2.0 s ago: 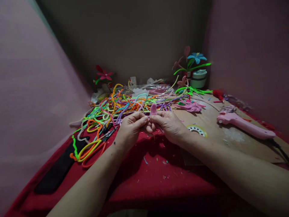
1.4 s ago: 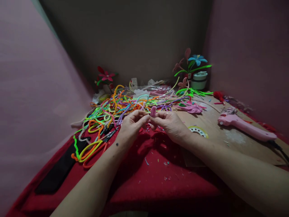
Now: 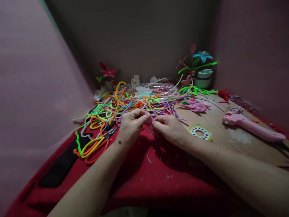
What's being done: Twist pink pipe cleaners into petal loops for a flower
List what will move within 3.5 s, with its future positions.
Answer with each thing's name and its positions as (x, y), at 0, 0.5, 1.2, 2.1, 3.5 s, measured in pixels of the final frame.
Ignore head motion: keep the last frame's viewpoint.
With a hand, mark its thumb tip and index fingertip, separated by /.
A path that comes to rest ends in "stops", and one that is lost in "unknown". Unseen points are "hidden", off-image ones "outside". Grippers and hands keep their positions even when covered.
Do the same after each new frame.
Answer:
pink pipe cleaner petal: (149, 118) (148, 120) (151, 116) (159, 115) (162, 111)
left hand: (151, 115)/(151, 118) (151, 113)/(150, 117) (148, 108)/(149, 113) (159, 124)/(155, 125) (161, 123)/(158, 126)
right hand: (154, 125)/(155, 133) (150, 122)/(150, 131) (152, 120)/(154, 120) (155, 119)/(155, 121) (157, 115)/(160, 118)

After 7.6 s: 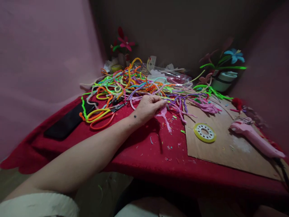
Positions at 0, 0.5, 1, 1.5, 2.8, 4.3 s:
pink pipe cleaner petal: (164, 115) (165, 113) (161, 107) (163, 105) (176, 99) (174, 102)
left hand: (170, 101)/(164, 110) (171, 101)/(164, 109) (165, 93)/(161, 103) (166, 93)/(163, 102) (172, 110)/(168, 114) (165, 103)/(165, 107)

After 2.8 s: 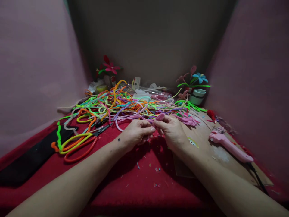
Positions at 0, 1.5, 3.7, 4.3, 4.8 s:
pink pipe cleaner petal: (158, 119) (156, 122) (161, 120) (158, 122) (155, 125)
scissors with yellow and red handles: (85, 143) (85, 143) (102, 142) (129, 141) (130, 144)
left hand: (156, 129)/(152, 134) (149, 123)/(149, 127) (102, 143)/(110, 131) (126, 144)/(134, 135) (127, 145)/(139, 135)
right hand: (154, 122)/(158, 125) (151, 127)/(154, 129) (156, 120)/(157, 122) (153, 128)/(153, 128) (150, 131)/(149, 130)

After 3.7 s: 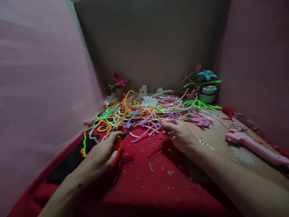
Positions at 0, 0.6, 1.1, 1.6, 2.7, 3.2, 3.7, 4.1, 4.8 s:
pink pipe cleaner petal: (167, 123) (165, 125) (162, 128) (162, 127) (161, 130) (163, 131) (159, 132) stops
scissors with yellow and red handles: (118, 146) (140, 145) (141, 147) (112, 148) (112, 144) stops
left hand: (118, 148)/(124, 137) (138, 148)/(144, 139) (139, 148)/(149, 139) (113, 146)/(115, 142) (155, 133)/(156, 134) (155, 145)/(162, 141) (154, 138)/(153, 143) (154, 136)/(155, 140) (146, 123)/(151, 125)
right hand: (163, 124)/(164, 125) (160, 131)/(161, 131) (157, 134)/(157, 133) (157, 131)/(158, 133) (155, 130)/(156, 136) (157, 137)/(159, 140) (156, 134)/(155, 138) (158, 134)/(157, 138) (156, 133)/(158, 136)

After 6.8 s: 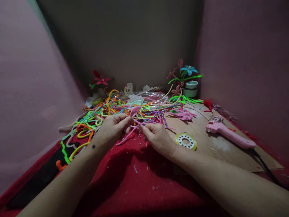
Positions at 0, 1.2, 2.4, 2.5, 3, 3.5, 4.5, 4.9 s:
long pink pipe cleaner: hidden hidden (142, 119) (131, 111) (92, 75) (161, 116) (159, 124) (154, 134)
left hand: (136, 120)/(132, 128) (136, 130)/(134, 133) (124, 122)/(126, 125) (114, 114)/(116, 116) (104, 107)/(104, 110) (142, 131)/(141, 138) (146, 140)/(146, 146) (144, 137)/(147, 141)
right hand: (140, 127)/(143, 139) (133, 157)/(141, 161) (150, 116)/(149, 116) (150, 117)/(149, 116) (145, 122)/(142, 127) (152, 110)/(145, 117) (176, 94)/(169, 93) (168, 96)/(157, 104)

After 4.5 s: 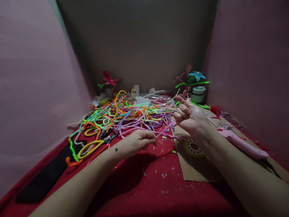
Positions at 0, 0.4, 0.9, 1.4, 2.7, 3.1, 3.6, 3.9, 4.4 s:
long pink pipe cleaner: (168, 127) (164, 137) (157, 174) (153, 175) (150, 181) (150, 182) (158, 143) (156, 133) (156, 123)
left hand: (156, 142)/(156, 148) (154, 138)/(156, 143) (149, 126)/(153, 128) (149, 127)/(149, 130) (149, 124)/(146, 132) (148, 123)/(146, 126) (153, 138)/(157, 126) (157, 137)/(163, 135) (150, 126)/(151, 129)
right hand: (187, 98)/(180, 97) (179, 100)/(168, 107) (154, 129)/(151, 132) (149, 130)/(150, 132) (147, 133)/(149, 137) (146, 134)/(148, 137) (168, 115)/(176, 112) (169, 115)/(176, 114) (156, 121)/(154, 122)

